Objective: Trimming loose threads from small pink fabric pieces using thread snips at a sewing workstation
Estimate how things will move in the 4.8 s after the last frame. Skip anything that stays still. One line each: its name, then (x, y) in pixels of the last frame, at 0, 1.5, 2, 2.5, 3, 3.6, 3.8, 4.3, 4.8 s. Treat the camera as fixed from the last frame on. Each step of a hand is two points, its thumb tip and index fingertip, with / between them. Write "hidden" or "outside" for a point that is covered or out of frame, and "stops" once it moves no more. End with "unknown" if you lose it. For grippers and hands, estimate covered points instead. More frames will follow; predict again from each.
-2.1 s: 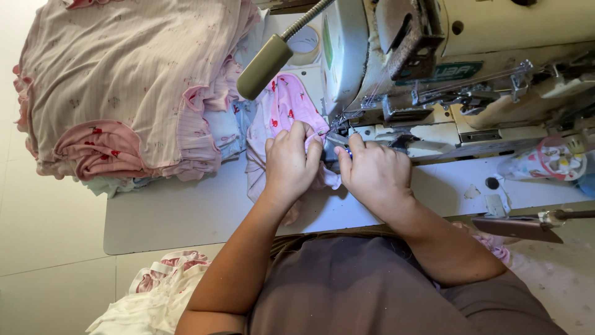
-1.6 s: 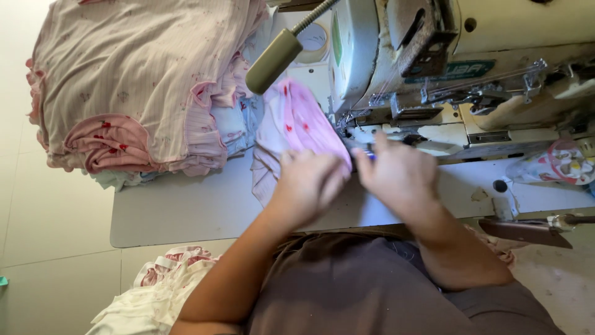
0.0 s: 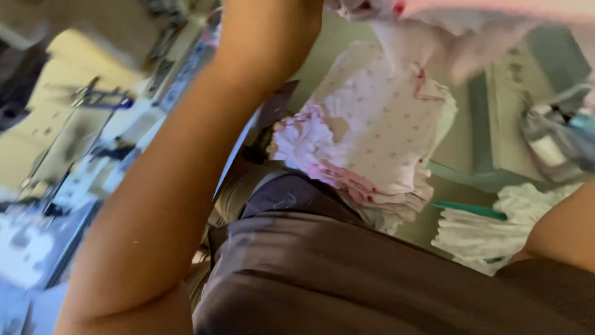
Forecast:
pink cherry-print garment: hidden outside outside outside outside (103, 234) (99, 234) (105, 231) (98, 231)
left hand: (305, 14)/(346, 0) outside outside outside outside (13, 155)/(17, 155) (10, 154)/(13, 157) (15, 157)/(10, 159) outside/(5, 150)

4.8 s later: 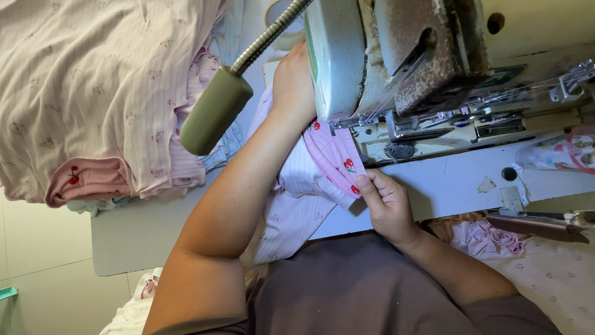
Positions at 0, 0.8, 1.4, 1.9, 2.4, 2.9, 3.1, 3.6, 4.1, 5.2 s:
pink cherry-print garment: (318, 172) (314, 164) (298, 149) (291, 165) (270, 149) (264, 148) (259, 146) (256, 149) (287, 148) (325, 157)
left hand: (333, 61)/(326, 63) (334, 51)/(328, 50) (307, 188)/(298, 180) (236, 169)/(225, 167) (337, 162)/(331, 144) (330, 148)/(329, 127) (330, 146)/(328, 125) (326, 140)/(324, 121) (316, 199)/(311, 193) (317, 123)/(317, 103)
right hand: (360, 179)/(347, 180) (356, 172)/(347, 183) (345, 163)/(326, 152) (352, 204)/(349, 206) (361, 209)/(359, 208) (356, 204)/(355, 201) (353, 199)/(354, 196) (350, 194)/(351, 191) (350, 185)/(347, 184) (349, 179)/(345, 176)

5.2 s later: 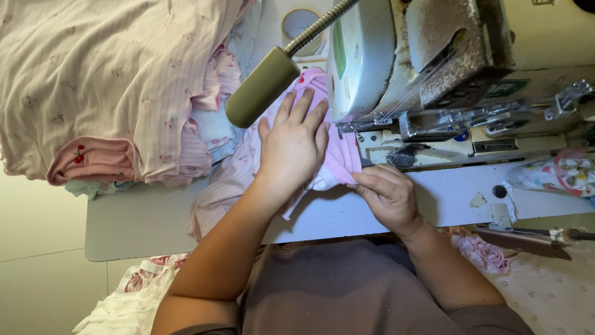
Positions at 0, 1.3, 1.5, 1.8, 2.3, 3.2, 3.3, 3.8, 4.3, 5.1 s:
pink cherry-print garment: (330, 158) (260, 156) (257, 155) (315, 169) (289, 147) (260, 151) (258, 151) (324, 156) (313, 151) (290, 139)
left hand: (325, 125)/(326, 107) (327, 147)/(330, 126) (326, 136)/(329, 116) (324, 119)/(326, 106) (345, 189)/(333, 195) (326, 144)/(330, 125) (324, 139)/(329, 120) (315, 113)/(319, 94) (306, 176)/(306, 146) (342, 181)/(344, 161)
right hand: (351, 181)/(347, 177) (353, 199)/(349, 192) (351, 190)/(347, 184) (347, 177)/(345, 171) (345, 201)/(340, 198) (354, 198)/(353, 194) (353, 193)/(351, 189) (350, 170)/(348, 168) (345, 174)/(337, 171) (359, 221)/(354, 213)

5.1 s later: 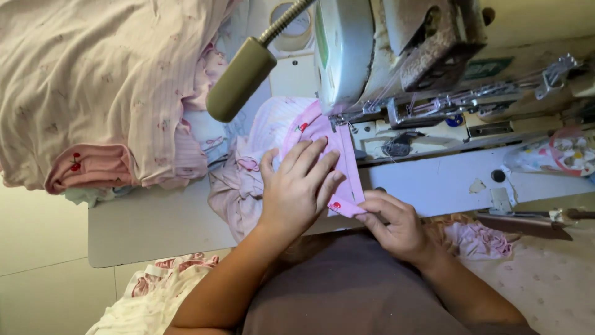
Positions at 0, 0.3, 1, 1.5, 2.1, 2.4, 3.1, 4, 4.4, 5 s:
blue thread snips: (454, 119) (454, 119) (454, 119) (454, 119) hidden hidden (287, 211) (313, 185) (315, 209) (318, 187)
pink cherry-print garment: (284, 135) (281, 130) (256, 140) (255, 143) (283, 137) (286, 123) (275, 151) (284, 141) stops
left hand: (337, 174)/(338, 154) (333, 158)/(334, 149) (323, 129)/(318, 131) (320, 124)/(325, 107) (242, 121)/(249, 115) (292, 144)/(291, 142) (257, 209)/(259, 213) (282, 174)/(270, 187) (250, 169)/(258, 169) (272, 174)/(280, 176)
right hand: (357, 213)/(352, 205) (357, 207)/(353, 200) (352, 181)/(349, 176) (350, 181)/(348, 177) (430, 126)/(431, 137) (433, 95)/(442, 103) (297, 217)/(302, 198) (315, 182)/(304, 156) (311, 203)/(305, 191) (318, 192)/(330, 177)

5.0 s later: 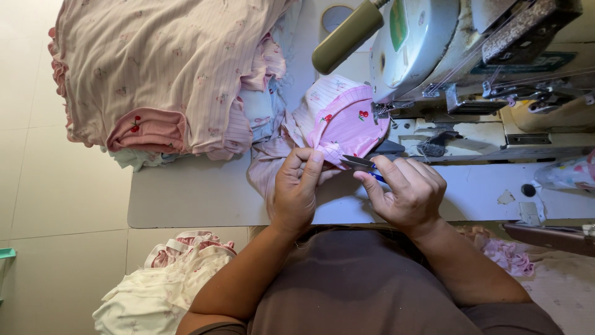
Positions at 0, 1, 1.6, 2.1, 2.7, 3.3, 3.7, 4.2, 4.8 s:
blue thread snips: (365, 167) hidden (490, 129) (490, 129) (490, 129) hidden hidden hidden hidden
pink cherry-print garment: (333, 126) (339, 122) (358, 136) (321, 115) (364, 135) (346, 105) (343, 122) (337, 113) (323, 101)
left hand: (317, 154)/(323, 158) (318, 144)/(310, 148) (367, 135)/(353, 138) (366, 140)/(366, 120) (362, 110)/(361, 91) (347, 133)/(344, 133) (365, 179)/(357, 176) (368, 150)/(363, 134) (362, 126)/(363, 103)
right hand: (361, 175)/(372, 163) (490, 119)/(489, 119) (380, 191)/(379, 185) (386, 197)/(384, 191) (381, 169)/(379, 165) (482, 124)/(480, 123) (422, 157)/(414, 148) (386, 204)/(384, 198) (383, 182)/(382, 177)

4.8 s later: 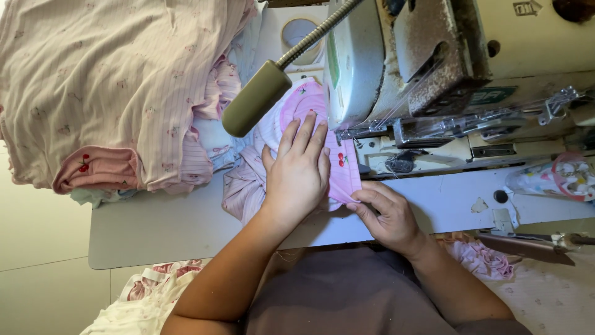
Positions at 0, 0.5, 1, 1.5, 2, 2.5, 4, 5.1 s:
pink cherry-print garment: (284, 126) (328, 152) (295, 145) (294, 138) (290, 126) (315, 175) (268, 146) (292, 118)
left hand: (325, 150)/(325, 125) (319, 126)/(319, 103) (344, 188)/(328, 200) (334, 166)/(333, 153) (331, 148)/(331, 135) (330, 102)/(329, 101) (327, 134)/(321, 125) (344, 155)/(330, 146)
right hand: (352, 204)/(351, 199) (348, 183)/(347, 178) (348, 193)/(342, 187) (354, 201)/(350, 197) (352, 183)/(350, 181) (349, 182)/(347, 180) (350, 168)/(345, 166) (490, 119)/(479, 125)

